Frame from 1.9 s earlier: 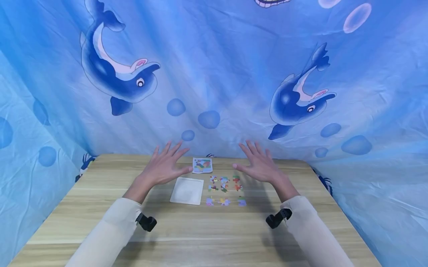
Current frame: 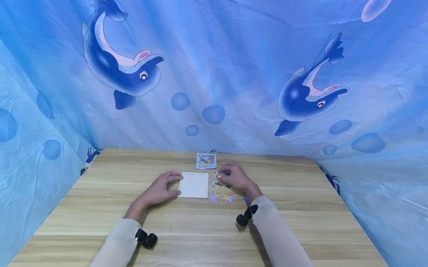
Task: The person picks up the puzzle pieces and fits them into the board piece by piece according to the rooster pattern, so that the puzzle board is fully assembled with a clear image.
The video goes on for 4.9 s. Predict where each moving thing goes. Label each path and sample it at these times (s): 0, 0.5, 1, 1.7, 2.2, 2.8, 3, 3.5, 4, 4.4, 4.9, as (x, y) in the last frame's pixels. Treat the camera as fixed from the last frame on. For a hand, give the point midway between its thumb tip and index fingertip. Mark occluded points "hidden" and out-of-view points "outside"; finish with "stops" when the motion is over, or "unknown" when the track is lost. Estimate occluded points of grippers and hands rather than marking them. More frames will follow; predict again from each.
corner puzzle piece with rooster head: (217, 175) (217, 175) (204, 176) (189, 177) stops
right hand: (214, 177) (214, 177) (201, 177) (187, 178) (186, 178) (184, 178) (185, 177) (208, 177) (216, 187) stops

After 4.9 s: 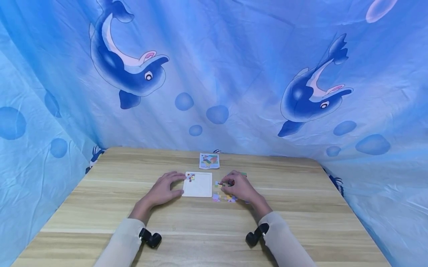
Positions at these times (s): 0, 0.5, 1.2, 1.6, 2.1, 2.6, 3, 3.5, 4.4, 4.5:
yellow-green edge puzzle piece: (219, 184) (219, 184) (218, 182) (209, 182) (198, 183) (190, 184) stops
right hand: (217, 188) (217, 188) (216, 186) (208, 184) (197, 185) (189, 185) stops

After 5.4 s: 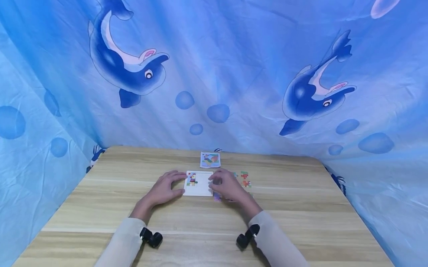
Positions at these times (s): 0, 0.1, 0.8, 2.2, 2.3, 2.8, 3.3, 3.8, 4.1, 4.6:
purple corner puzzle piece: (217, 197) (217, 197) (217, 197) (216, 192) (213, 191) (198, 190) (190, 189) stops
right hand: (205, 185) (210, 188) (217, 200) (215, 195) (212, 194) (197, 191) (190, 190) stops

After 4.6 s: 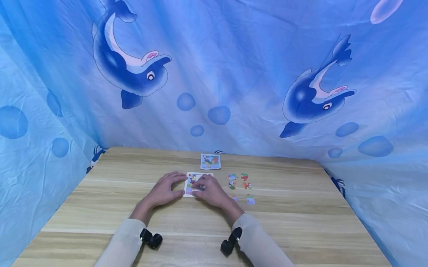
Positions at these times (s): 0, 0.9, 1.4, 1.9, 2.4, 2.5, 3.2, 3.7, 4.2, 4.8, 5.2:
light blue edge puzzle piece: (232, 177) (232, 177) (232, 177) (232, 177) (233, 177) (232, 177) (232, 177) (225, 173) (211, 175) (202, 175) (200, 177)
right hand: (187, 192) (203, 185) (230, 175) (231, 178) (231, 178) (231, 178) (232, 178) (223, 175) (210, 176) (200, 177) (199, 179)

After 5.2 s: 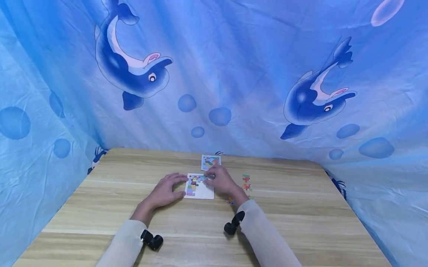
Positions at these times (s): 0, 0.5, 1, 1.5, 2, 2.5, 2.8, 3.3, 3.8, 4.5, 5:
dark green patterned puzzle piece: (233, 187) (233, 187) (233, 187) (233, 187) (233, 187) (233, 187) (233, 186) (233, 186) (233, 185) (216, 183) (203, 184)
right hand: (199, 180) (199, 179) (198, 179) (200, 179) (229, 181) (233, 188) (232, 189) (232, 190) (232, 189) (213, 185) (201, 183)

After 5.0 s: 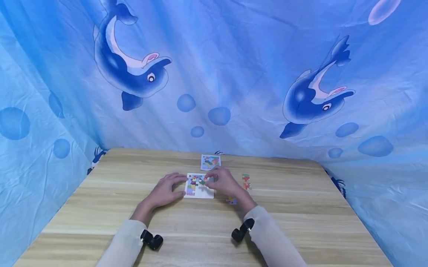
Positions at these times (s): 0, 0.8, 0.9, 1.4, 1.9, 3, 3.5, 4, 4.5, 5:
right hand: (201, 183) (197, 187) (198, 187) (197, 186) (196, 186) (229, 195) (231, 203) (232, 203) (231, 203) (228, 199)

